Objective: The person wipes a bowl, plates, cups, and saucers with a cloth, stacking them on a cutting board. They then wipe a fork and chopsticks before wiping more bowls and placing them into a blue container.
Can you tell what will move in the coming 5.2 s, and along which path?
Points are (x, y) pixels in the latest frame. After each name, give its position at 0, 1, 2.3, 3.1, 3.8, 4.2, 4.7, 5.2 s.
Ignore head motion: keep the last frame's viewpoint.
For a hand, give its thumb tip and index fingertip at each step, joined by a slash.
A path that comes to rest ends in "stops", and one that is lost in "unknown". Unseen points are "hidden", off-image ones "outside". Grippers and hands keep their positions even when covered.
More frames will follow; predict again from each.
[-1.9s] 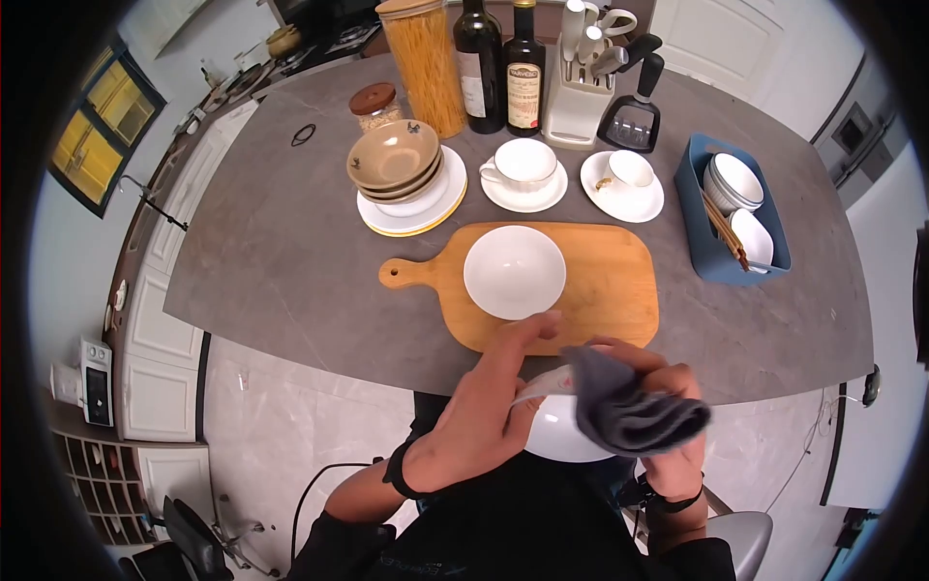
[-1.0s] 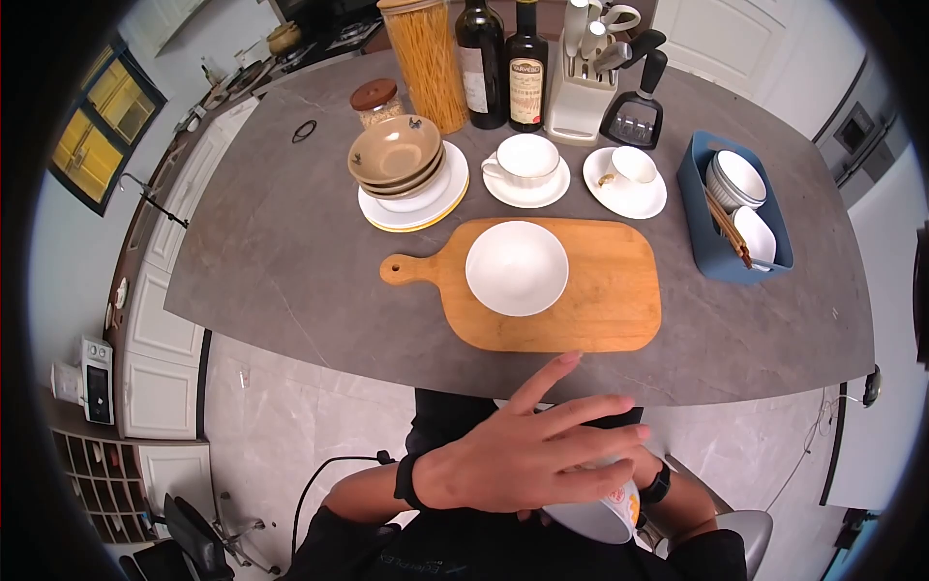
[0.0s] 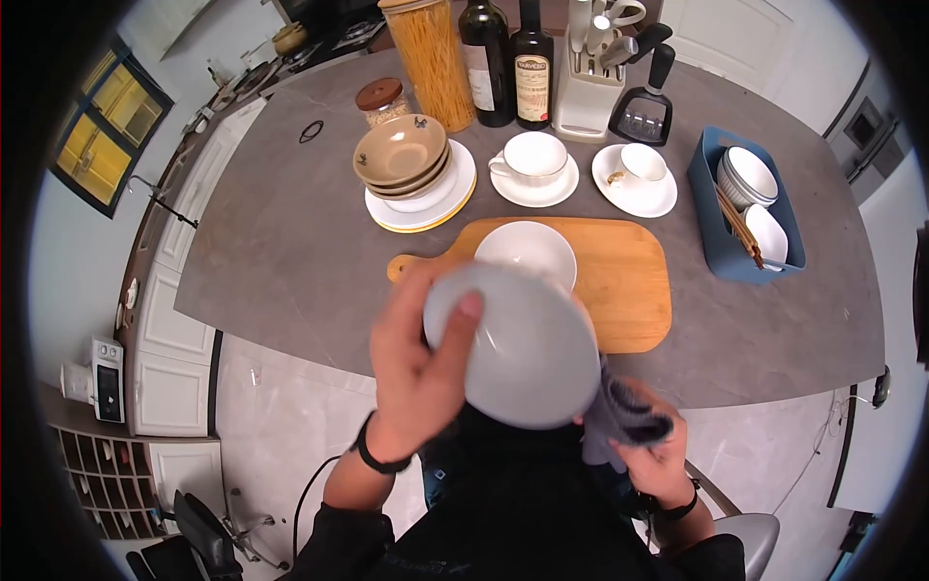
dark gray cloth: (624, 414) (683, 275) (627, 314) (621, 300) (661, 331) (593, 424) (619, 391) (612, 489)
pale gray bowl with orange and red print: (512, 346) (524, 262) stops
blue-rimmed white bowl with blue floral pattern: (750, 174) (750, 174) (751, 163) (541, 479) (526, 474) (587, 498) (613, 482) (640, 451)
left hand: (470, 306)/(480, 271) (482, 235)/(496, 234) (445, 276)/(433, 241) (514, 465)/(545, 440) (526, 462)/(546, 440) (578, 496)/(581, 483) (581, 506)/(592, 491) (602, 470)/(617, 460)
right hand: (612, 433)/(604, 407) (677, 304)/(682, 264) (766, 161)/(768, 157) (627, 299)/(652, 248) (661, 325)/(652, 310) (590, 444)/(595, 403) (655, 395)/(605, 382) (645, 434)/(605, 414)

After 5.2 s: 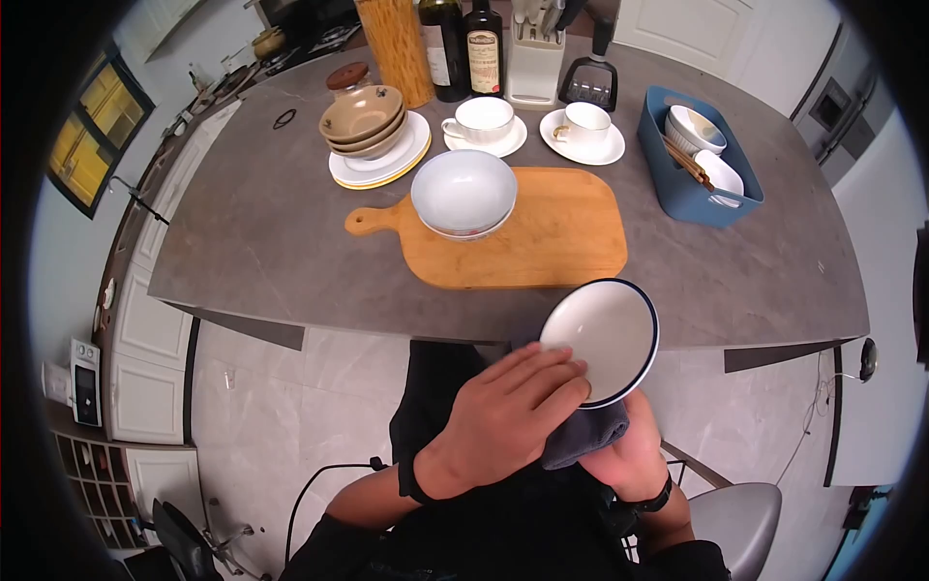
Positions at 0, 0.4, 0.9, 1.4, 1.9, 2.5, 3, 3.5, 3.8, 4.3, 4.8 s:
dark gray cloth: (584, 433) (595, 451) (605, 465) (625, 343) (531, 413) (528, 358) (574, 435) (572, 225) (588, 259) stops
blue-rimmed white bowl with blue floral pattern: (598, 343) (602, 358) (587, 386) (524, 369) (521, 398) (513, 389) (530, 391) (433, 211) (462, 171) (449, 184) (455, 185)
left hand: (565, 395)/(580, 380) (557, 417)/(568, 402) (560, 465)/(538, 295) (492, 411)/(514, 298) (511, 444)/(546, 333) (511, 423)/(534, 322) (546, 450)/(546, 323) (366, 199)/(435, 199) (403, 140)/(459, 158) (379, 173)/(397, 165) (425, 195)/(421, 172)
right hand: (612, 364)/(565, 348) (653, 400)/(589, 367) (592, 425)/(560, 406) (637, 376)/(634, 327) (525, 453)/(525, 423) (547, 406)/(526, 381) (565, 377)/(528, 380) (579, 255)/(585, 239) (465, 243)/(459, 113) (457, 224)/(449, 134) (463, 238)/(459, 142)

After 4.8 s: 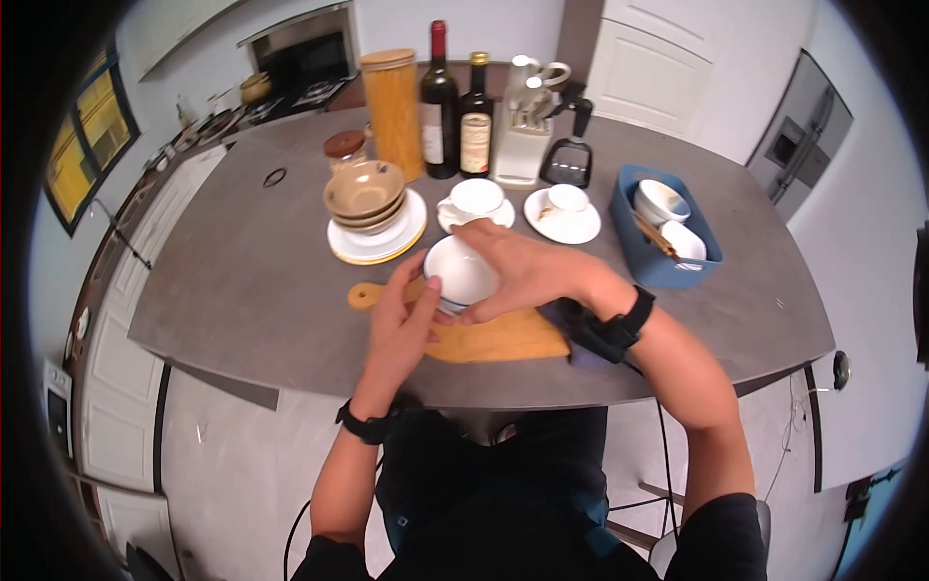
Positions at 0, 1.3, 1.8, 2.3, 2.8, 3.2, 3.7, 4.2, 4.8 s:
dark gray cloth: (584, 337) (584, 337) (560, 311) (516, 387) (570, 440) (569, 447) (618, 440) (591, 382) (573, 474)
blue-rimmed white bowl with blue floral pattern: (463, 270) (489, 288) stops
bowl with blue and beige painted interior: (662, 202) (597, 236) (495, 394) (516, 415) (500, 413) (533, 425) (557, 429) stops
left hand: (439, 279)/(430, 255) (539, 398)/(520, 340) (453, 440)/(472, 371) (498, 437)/(499, 366) (526, 473)/(476, 362) (559, 489)/(521, 371) (506, 429)/(523, 375) (554, 451)/(564, 419) (501, 421)/(542, 407)
right hand: (472, 318)/(464, 229) (641, 275)/(639, 266) (561, 323)/(567, 293) (543, 424)/(512, 403) (574, 422)/(554, 405) (567, 438)/(542, 414) (578, 484)/(578, 439) (591, 412)/(586, 380) (561, 507)/(544, 499)

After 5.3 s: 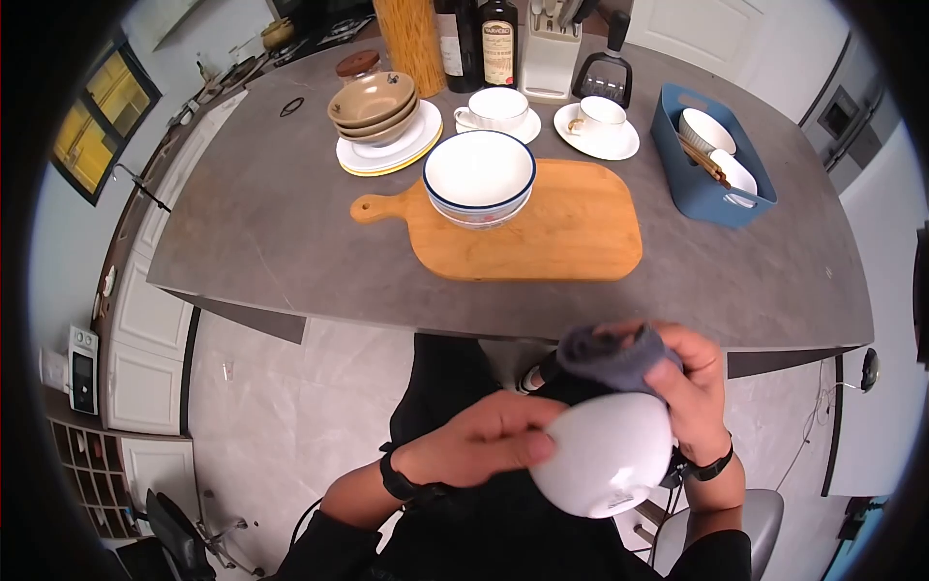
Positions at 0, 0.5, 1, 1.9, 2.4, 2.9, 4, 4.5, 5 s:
dark gray cloth: (617, 357) (725, 310) (633, 191) (602, 196) (602, 196) (578, 200) (529, 331) (569, 434) (511, 415)
bowl with blue and beige painted interior: (601, 453) (630, 229) (467, 136) (478, 160) stops
ribbed white bowl with thin dark rim: (707, 132) (707, 132) (707, 132) (699, 124) (556, 279) (490, 330) (517, 370) (507, 366) (527, 360)
left hand: (544, 417)/(591, 415) (609, 300)/(624, 287) (443, 191)/(460, 181) (434, 210)/(453, 157) (592, 387)/(514, 238) (390, 352)/(471, 290) (460, 371)/(518, 307) (419, 395)/(499, 295) (482, 426)/(519, 290)
right hand: (651, 363)/(628, 347) (776, 247)/(733, 271) (624, 187)/(634, 189) (702, 138)/(707, 126) (601, 361)/(601, 345) (599, 217)/(591, 192) (554, 384)/(543, 349) (604, 477)/(577, 465) (525, 448)/(513, 407)

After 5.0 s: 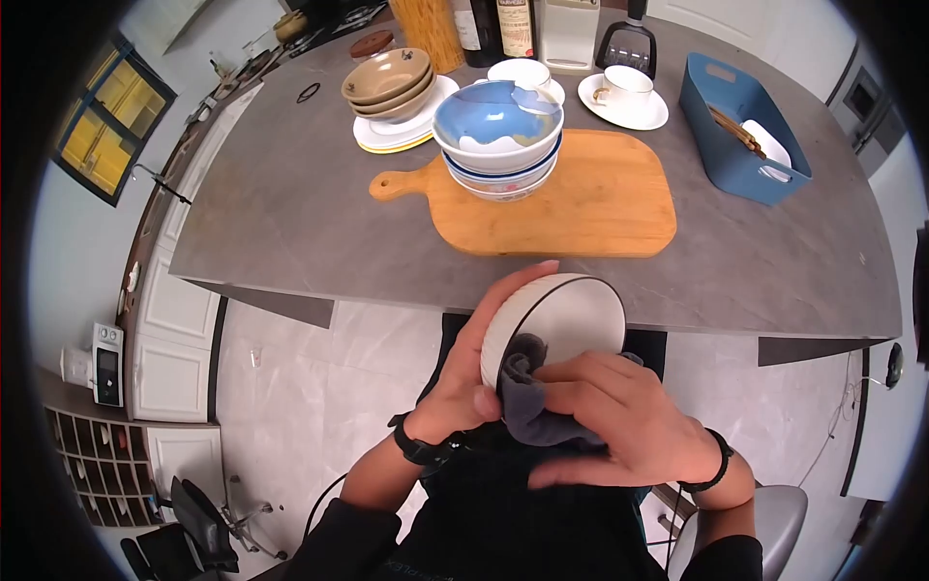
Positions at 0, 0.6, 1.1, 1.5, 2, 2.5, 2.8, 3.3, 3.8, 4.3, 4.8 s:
dark gray cloth: (537, 399) (703, 290) (576, 336) (627, 430) (631, 208) stops
bowl with blue and beige painted interior: (498, 125) (498, 125) (498, 125) (498, 125) (498, 125) (498, 125) (501, 105) (506, 107) (474, 59) (663, 54) (740, 89)
ribbed white bowl with thin dark rim: (555, 338) (606, 346) (595, 425) (613, 288) (484, 65) (547, 37) (705, 29) (735, 102) (736, 108) (732, 95) (732, 95)
left hand: (501, 413)/(546, 263) (531, 364)/(574, 323) (579, 436)/(600, 384) (584, 396)/(638, 359) (438, 147)/(486, 115) (515, 152)/(428, 16) (530, 173)/(480, 45) (531, 173)/(488, 59) (507, 129)/(445, 22) (673, 137)/outside (496, 120)/(444, 8)
right hand: (551, 437)/(538, 391) (699, 316)/(698, 273) (589, 414)/(586, 358) (653, 336)/(596, 325) (629, 53)/(624, 53) (588, 24)/(568, 22) (740, 27)/(727, 25) (761, 101)/(764, 100) (756, 106)/(759, 98) (685, 35)/(682, 60) (760, 91)/(771, 101)

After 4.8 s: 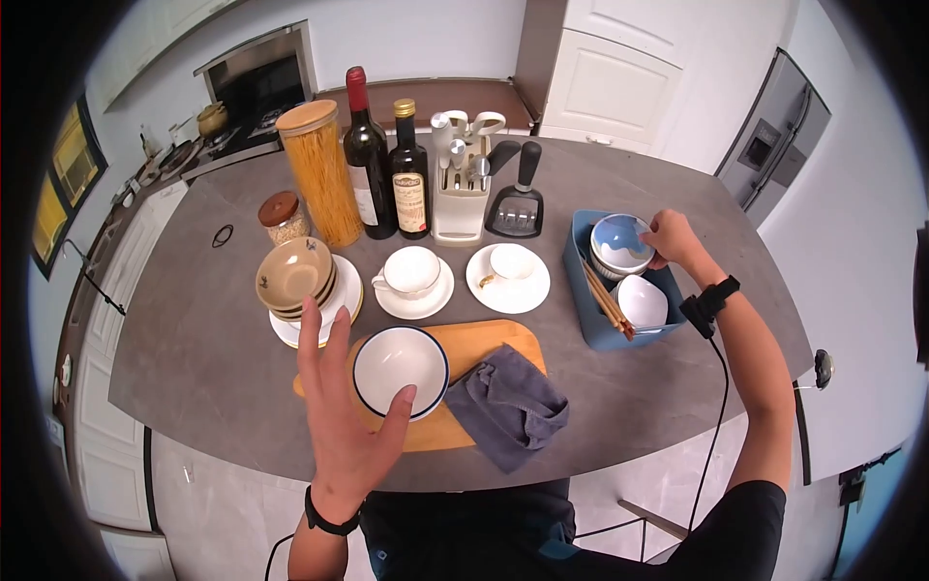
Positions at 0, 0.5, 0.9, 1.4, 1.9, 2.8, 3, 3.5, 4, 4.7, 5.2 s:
pale gray bowl with orange and red print: hidden hidden hidden hidden hidden (399, 377) (393, 378) (375, 389) (446, 306) (616, 237) (591, 253)
blue-rimmed white bowl with blue floral pattern: (401, 373) (401, 373) (401, 373) (405, 373) (387, 378) (613, 246) (614, 245) (596, 262) (596, 262) (596, 262) hidden
bowl with blue and beige painted interior: (621, 243) (620, 246) (612, 247) (610, 260) (610, 260) (610, 260) (610, 260) (610, 260) hidden hidden hidden
left hand: (396, 392)/(345, 313) (393, 388)/(341, 316) (425, 407)/(353, 318) (429, 424)/(349, 336) (425, 423)/(344, 338) (426, 433)/(351, 347) (424, 428)/(350, 346) (419, 422)/(347, 347) (419, 424)/(368, 353) (419, 424)/(361, 353) (409, 428)/(358, 356)
right hand: (642, 237)/(652, 243) (618, 242)/(632, 238) (615, 265)/(618, 262) (506, 294)/(504, 267) (407, 432)/(366, 338) (594, 258)/(624, 225) (596, 262)/(625, 220) (423, 417)/(366, 327) (479, 353)/(452, 250) (604, 260)/(628, 211) (491, 330)/(481, 243)

